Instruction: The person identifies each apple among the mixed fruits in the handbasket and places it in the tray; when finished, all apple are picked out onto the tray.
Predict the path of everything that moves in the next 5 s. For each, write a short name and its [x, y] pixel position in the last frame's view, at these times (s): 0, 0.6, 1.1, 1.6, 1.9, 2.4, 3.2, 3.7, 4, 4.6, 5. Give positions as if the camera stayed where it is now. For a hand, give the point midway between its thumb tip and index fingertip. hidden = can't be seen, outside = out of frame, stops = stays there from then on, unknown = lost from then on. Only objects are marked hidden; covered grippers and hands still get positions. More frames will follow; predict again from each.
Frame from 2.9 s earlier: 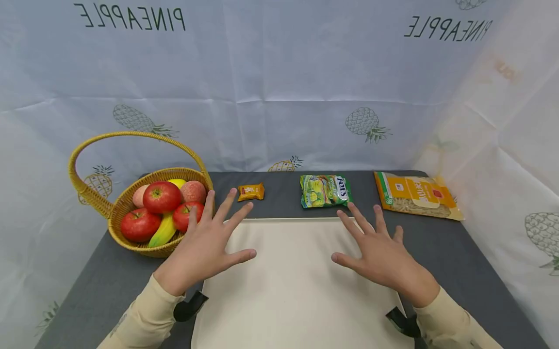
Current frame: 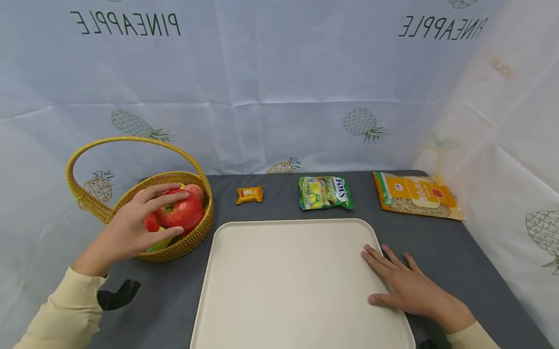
red apple: [179, 211] [212, 265] [223, 277] stops
left hand: [180, 218] [216, 276] [228, 288] [233, 287] [233, 286] [216, 271] [140, 216] [146, 224] [148, 232] stops

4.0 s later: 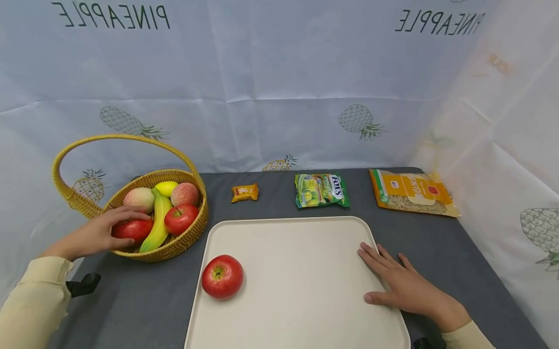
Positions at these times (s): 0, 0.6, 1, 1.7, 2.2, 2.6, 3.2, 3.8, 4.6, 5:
red apple: [133, 229] [133, 229] [134, 228] [156, 211] [220, 225] [251, 235] [286, 259] [289, 266] stops
left hand: [140, 233] [137, 233] [139, 232] [159, 220] [226, 239] [258, 248] [296, 275] [300, 284] [297, 284] [285, 268]

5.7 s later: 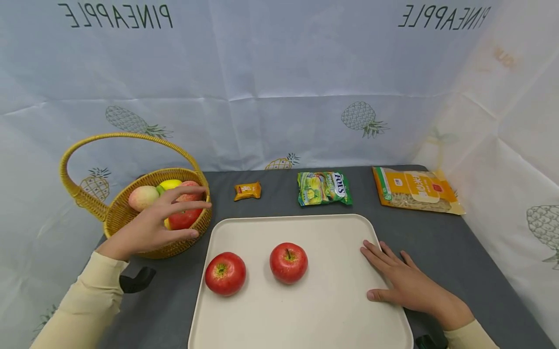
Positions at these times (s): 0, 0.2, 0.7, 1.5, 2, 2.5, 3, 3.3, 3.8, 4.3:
red apple: [185, 217] [185, 217] [185, 217] [186, 216] [186, 216] [186, 216] [184, 210] [192, 200] [260, 201] [317, 238]
left hand: [200, 225] [186, 224] [181, 225] [180, 225] [185, 223] [186, 223] [185, 219] [194, 209] [262, 211] [320, 245]

